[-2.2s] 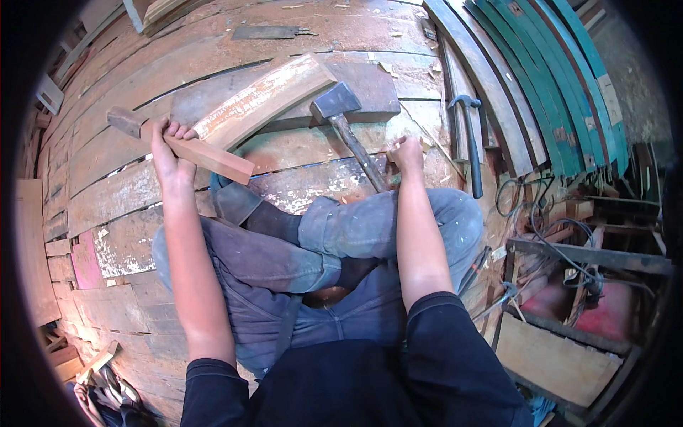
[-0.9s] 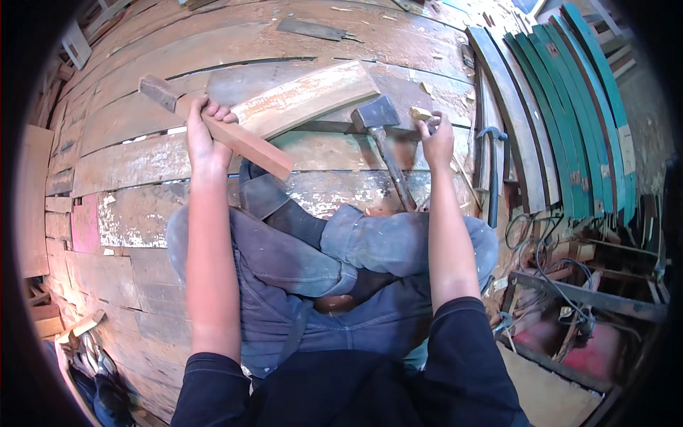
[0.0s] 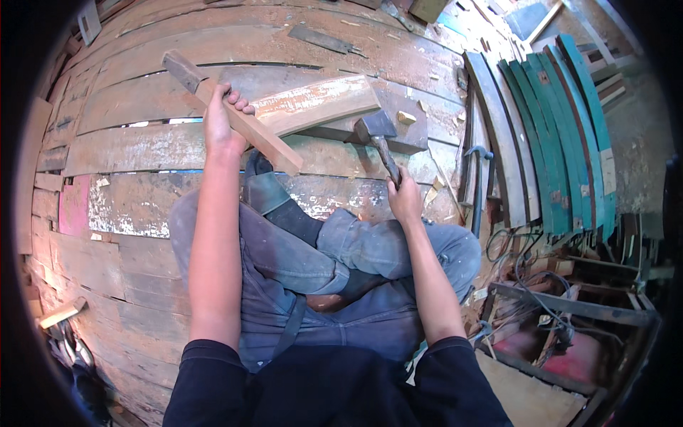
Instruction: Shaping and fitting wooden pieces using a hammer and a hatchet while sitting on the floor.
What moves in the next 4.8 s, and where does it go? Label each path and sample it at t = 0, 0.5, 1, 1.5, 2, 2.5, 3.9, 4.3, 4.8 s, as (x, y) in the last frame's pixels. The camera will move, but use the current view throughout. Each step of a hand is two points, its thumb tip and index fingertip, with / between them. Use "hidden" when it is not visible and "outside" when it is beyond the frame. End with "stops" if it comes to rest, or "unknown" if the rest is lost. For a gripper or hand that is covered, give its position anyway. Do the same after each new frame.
hatchet with a dark wooden handle: (384, 149) (543, 130) (417, 138) (414, 144) (425, 158) (412, 165) (408, 164) (420, 163) (457, 181)
right hand: (389, 179)/(398, 169) (499, 149)/(508, 143) (411, 161)/(415, 164) (403, 163)/(402, 168) (410, 168)/(411, 171) (424, 169)/(432, 179) (376, 165)/(380, 154) (418, 162)/(414, 162) (444, 193)/(441, 197)

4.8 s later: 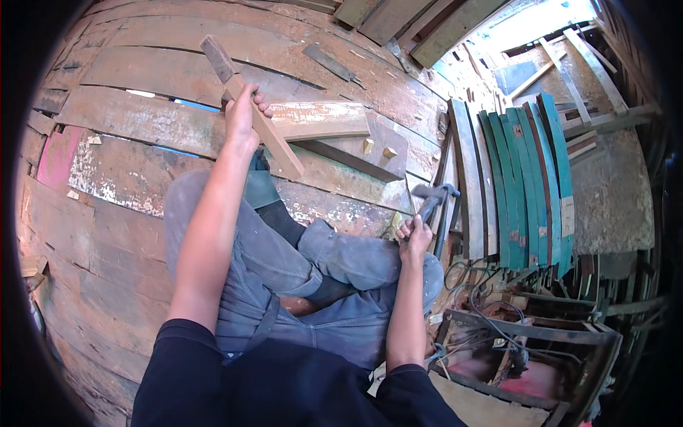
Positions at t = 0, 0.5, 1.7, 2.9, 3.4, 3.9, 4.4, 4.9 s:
hatchet with a dark wooden handle: (429, 207) (505, 176) (467, 190) (360, 152) (412, 160) (398, 157) (416, 168) (442, 287)
left hand: (255, 85)/(254, 91) (259, 83)/(256, 90) (255, 84)/(252, 90) (272, 85)/(266, 90) (272, 85)/(266, 92) (277, 85)/(269, 92) (275, 86)/(272, 91) (264, 90)/(261, 94)
right hand: (415, 217)/(413, 220) (467, 189)/(465, 186) (436, 202)/(441, 203) (350, 158)/(355, 158) (403, 164)/(408, 164) (389, 166)/(400, 165) (406, 171)/(408, 175) (411, 242)/(400, 254)

